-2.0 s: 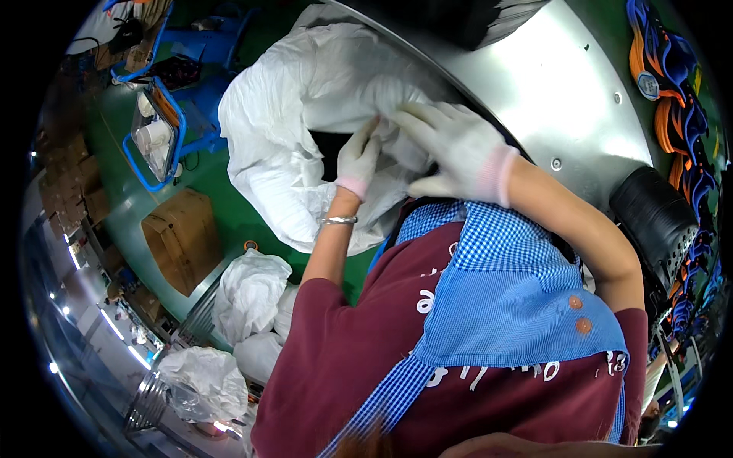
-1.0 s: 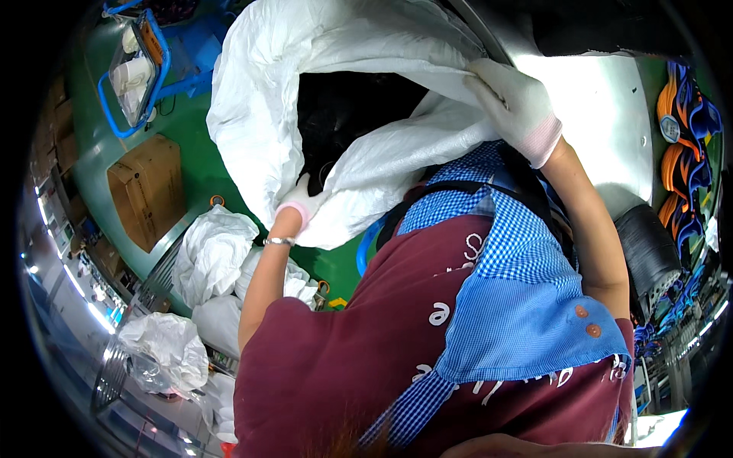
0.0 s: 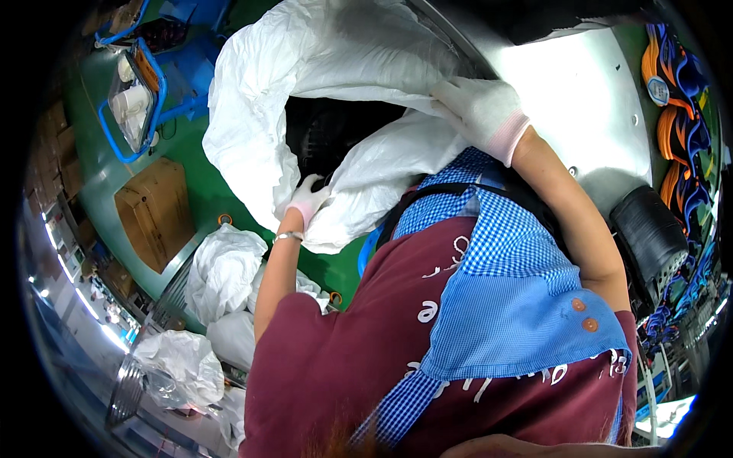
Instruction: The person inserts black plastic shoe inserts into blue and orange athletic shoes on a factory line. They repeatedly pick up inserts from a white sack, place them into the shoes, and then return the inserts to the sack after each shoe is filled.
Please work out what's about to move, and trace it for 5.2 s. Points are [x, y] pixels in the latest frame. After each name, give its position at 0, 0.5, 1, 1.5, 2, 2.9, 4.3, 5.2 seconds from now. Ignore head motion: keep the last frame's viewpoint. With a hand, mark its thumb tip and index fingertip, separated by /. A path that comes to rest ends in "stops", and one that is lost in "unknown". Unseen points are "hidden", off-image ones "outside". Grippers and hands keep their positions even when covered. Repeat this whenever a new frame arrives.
large white sack: [326, 126] [340, 114] [354, 97] [255, 11] stops
stack of black shoe inserts: [323, 140] [331, 134] [315, 128] [407, 147] [429, 168] hidden [679, 259] [680, 265]
left hand: [330, 189]/[320, 176] [320, 175]/[315, 135] [283, 175]/[243, 132] [348, 189]/[308, 103] [304, 207]/[334, 162] unknown
right hand: [439, 105]/[438, 91] [446, 116]/[443, 102] [447, 116]/[446, 101] [452, 77]/[409, 49] [496, 158]/[472, 94] unknown

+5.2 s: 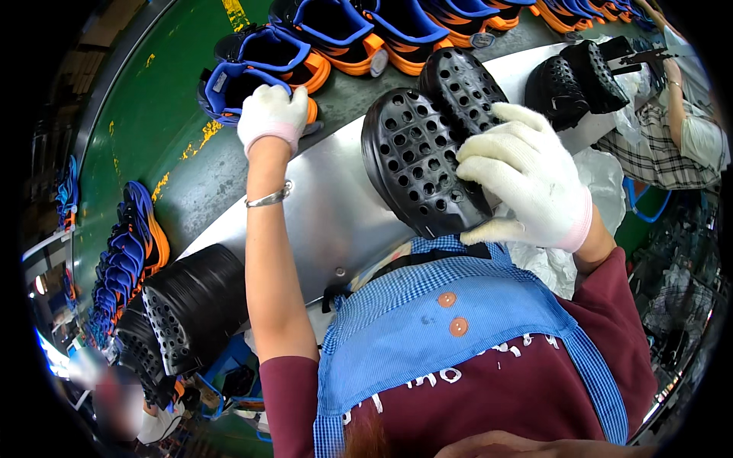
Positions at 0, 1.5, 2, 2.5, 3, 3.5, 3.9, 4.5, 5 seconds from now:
black perforated shoe insert: [426, 158] [373, 152] [275, 203] [277, 164] [220, 117] hidden hidden hidden hidden
black perforated shoe insert: hidden hidden hidden hidden hidden hidden hidden [470, 89] [312, 166]
blue and orange athletic shoe: [250, 98] [170, 180] [170, 180] [170, 180] [199, 138] [215, 133] [214, 132] [162, 184] [158, 197]
left hand: [304, 88]/[283, 105] [290, 117]/[288, 68] [191, 174]/[197, 162] [221, 159]/[240, 134] [266, 138]/[258, 126] [289, 127]/[282, 130] [270, 140]/[260, 142] [231, 161]/[210, 151] [273, 213]/[346, 114]
right hand: [472, 239]/[470, 173] [501, 198]/[492, 116] [332, 219]/[335, 162] [306, 176]/[338, 142] [221, 114]/[237, 88] [229, 119]/[231, 116] [220, 138]/[236, 116] [487, 86]/[471, 47] [433, 85]/[345, 61]

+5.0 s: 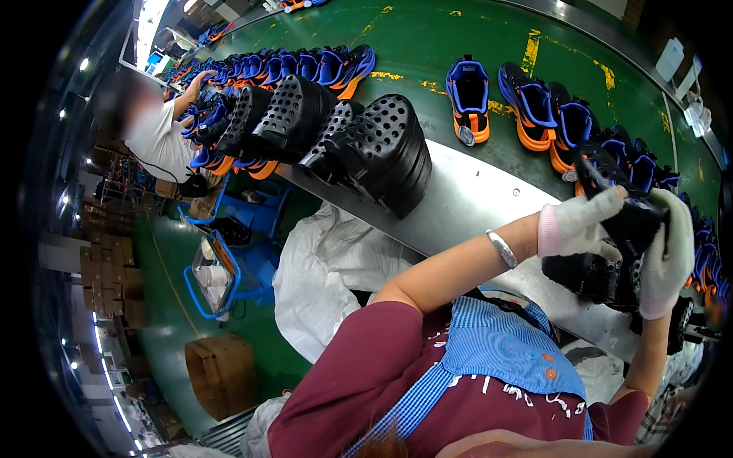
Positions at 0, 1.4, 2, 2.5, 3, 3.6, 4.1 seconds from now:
black perforated shoe insert: [619, 200] [564, 122] [542, 113] hidden hidden hidden hidden
blue and orange athletic shoe: [527, 105] [528, 101] [529, 116] [515, 106] [510, 108] [494, 107] [497, 106]
left hand: [618, 193]/[635, 202] [530, 97]/[523, 77] [522, 78]/[512, 91] [533, 129]/[524, 119] [541, 151]/[528, 154] [491, 133]/[483, 120] [553, 199]/[554, 182]
right hand: [666, 223]/[663, 191] [577, 131]/[594, 148] [551, 109]/[572, 118] [521, 116]/[528, 117] [512, 109]/[516, 108] [619, 203]/[623, 192] [615, 329]/[638, 296]

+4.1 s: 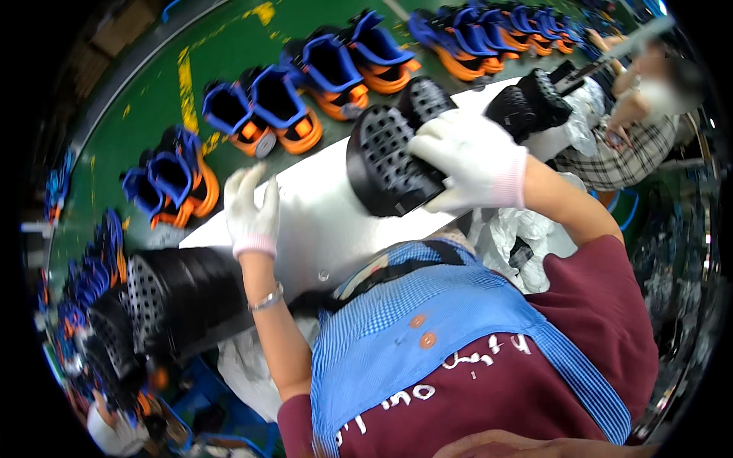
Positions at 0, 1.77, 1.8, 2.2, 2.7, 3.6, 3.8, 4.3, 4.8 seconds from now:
black perforated shoe insert: [395, 155] [255, 111] [252, 111] [238, 124] hidden hidden hidden hidden hidden
blue and orange athletic shoe: [237, 117] [223, 112] [222, 114] [229, 130] [230, 135] [231, 129] [234, 130] [219, 140] [217, 130]
left hand: [272, 182]/[261, 169] [250, 136]/[234, 126] [253, 136]/[237, 127] [277, 143]/[266, 136] [287, 140]/[275, 144] [265, 123]/[258, 149] [277, 130]/[267, 151] [251, 147]/[243, 153] [275, 133]/[269, 105]
right hand: [439, 195]/[422, 150] [271, 106]/[288, 87] [266, 106]/[285, 87] [236, 114]/[255, 98] [241, 136]/[245, 133] [310, 97]/[308, 87] [297, 112]/[300, 104] [248, 142]/[256, 132] [500, 94]/[490, 71]

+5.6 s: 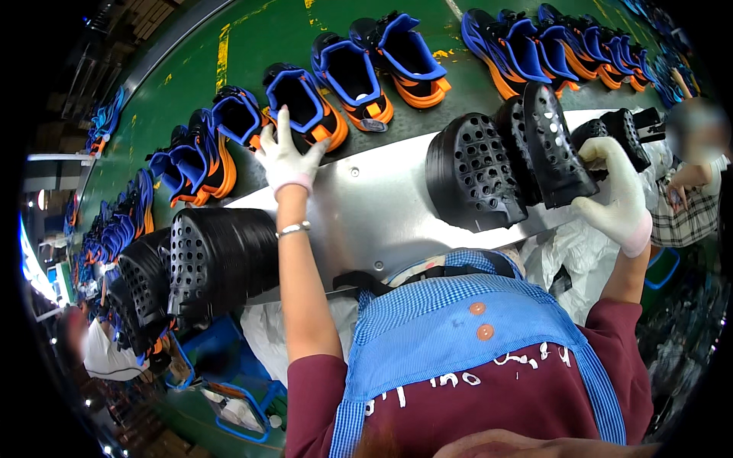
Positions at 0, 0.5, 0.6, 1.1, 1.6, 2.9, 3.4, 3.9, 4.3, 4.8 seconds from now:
black perforated shoe insert: [555, 143] [412, 141] [366, 162] [315, 155] [294, 137] hidden hidden hidden hidden hidden
black perforated shoe insert: hidden hidden hidden hidden hidden hidden [525, 158] [522, 164] [487, 151] [381, 116]
blue and orange athletic shoe: [304, 106] [304, 106] [304, 106] [304, 106] [304, 106] [287, 101] [268, 100] [184, 164] stops
blue and orange athletic shoe: [352, 80] [352, 80] [352, 80] [352, 80] [352, 80] [352, 80] [352, 80] [371, 74] [215, 136] [215, 136]
blue and orange athletic shoe: [403, 62] [403, 62] [403, 62] [403, 62] [403, 62] [403, 62] [403, 62] [417, 56] [251, 116] [251, 116]
left hand: [322, 144]/[285, 110] [335, 148]/[339, 91] [279, 179]/[343, 103] [296, 154]/[309, 129] [270, 134]/[291, 121] [343, 120]/[328, 125] [326, 107]/[301, 93] [408, 113]/[396, 95] [417, 94]/[449, 84] [354, 92]/[334, 83]
right hand: [580, 199]/[586, 157] [487, 199]/[471, 134] [446, 210]/[420, 155] [361, 180]/[366, 133] [311, 145]/[338, 121] [284, 109]/[296, 100] [530, 172]/[521, 130] [554, 217]/[553, 168] [555, 224]/[541, 137] [442, 155]/[424, 101]

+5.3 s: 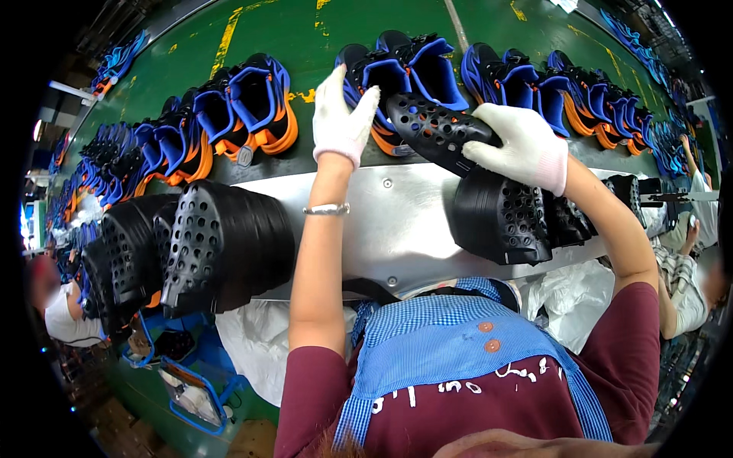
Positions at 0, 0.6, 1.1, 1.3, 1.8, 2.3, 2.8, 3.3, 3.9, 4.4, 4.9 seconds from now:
black perforated shoe insert: [441, 134] [386, 105] hidden hidden hidden hidden hidden hidden hidden hidden hidden
black perforated shoe insert: hidden hidden hidden hidden hidden hidden [582, 200] [610, 214] [480, 173] [472, 105] [455, 107]
blue and orange athletic shoe: [376, 94] [381, 107] [369, 98] [370, 95] [364, 96] [354, 95] [329, 88] [323, 93] stops
blue and orange athletic shoe: [429, 71] [429, 71] [429, 71] [429, 71] [429, 71] [429, 71] [429, 71] [429, 71] [429, 71] [411, 70] [402, 85]
left hand: [376, 89]/[345, 67] [365, 74]/[353, 66] [418, 148]/[401, 145] [419, 148]/[402, 140] [418, 147]/[398, 138] [390, 130]/[372, 121] [406, 138]/[398, 109] [476, 163]/[469, 134] [472, 167]/[468, 139] [441, 129]/[432, 109] [449, 132]/[439, 123]
right hand: [473, 148]/[482, 129] [384, 100]/[395, 93] [382, 102]/[375, 97] [376, 95]/[373, 93] [381, 98]/[379, 95] [549, 158]/[547, 145] [577, 239]/[594, 212] [602, 253]/[618, 230] [517, 218]/[522, 178] [495, 141]/[516, 133] [480, 115]/[498, 110]

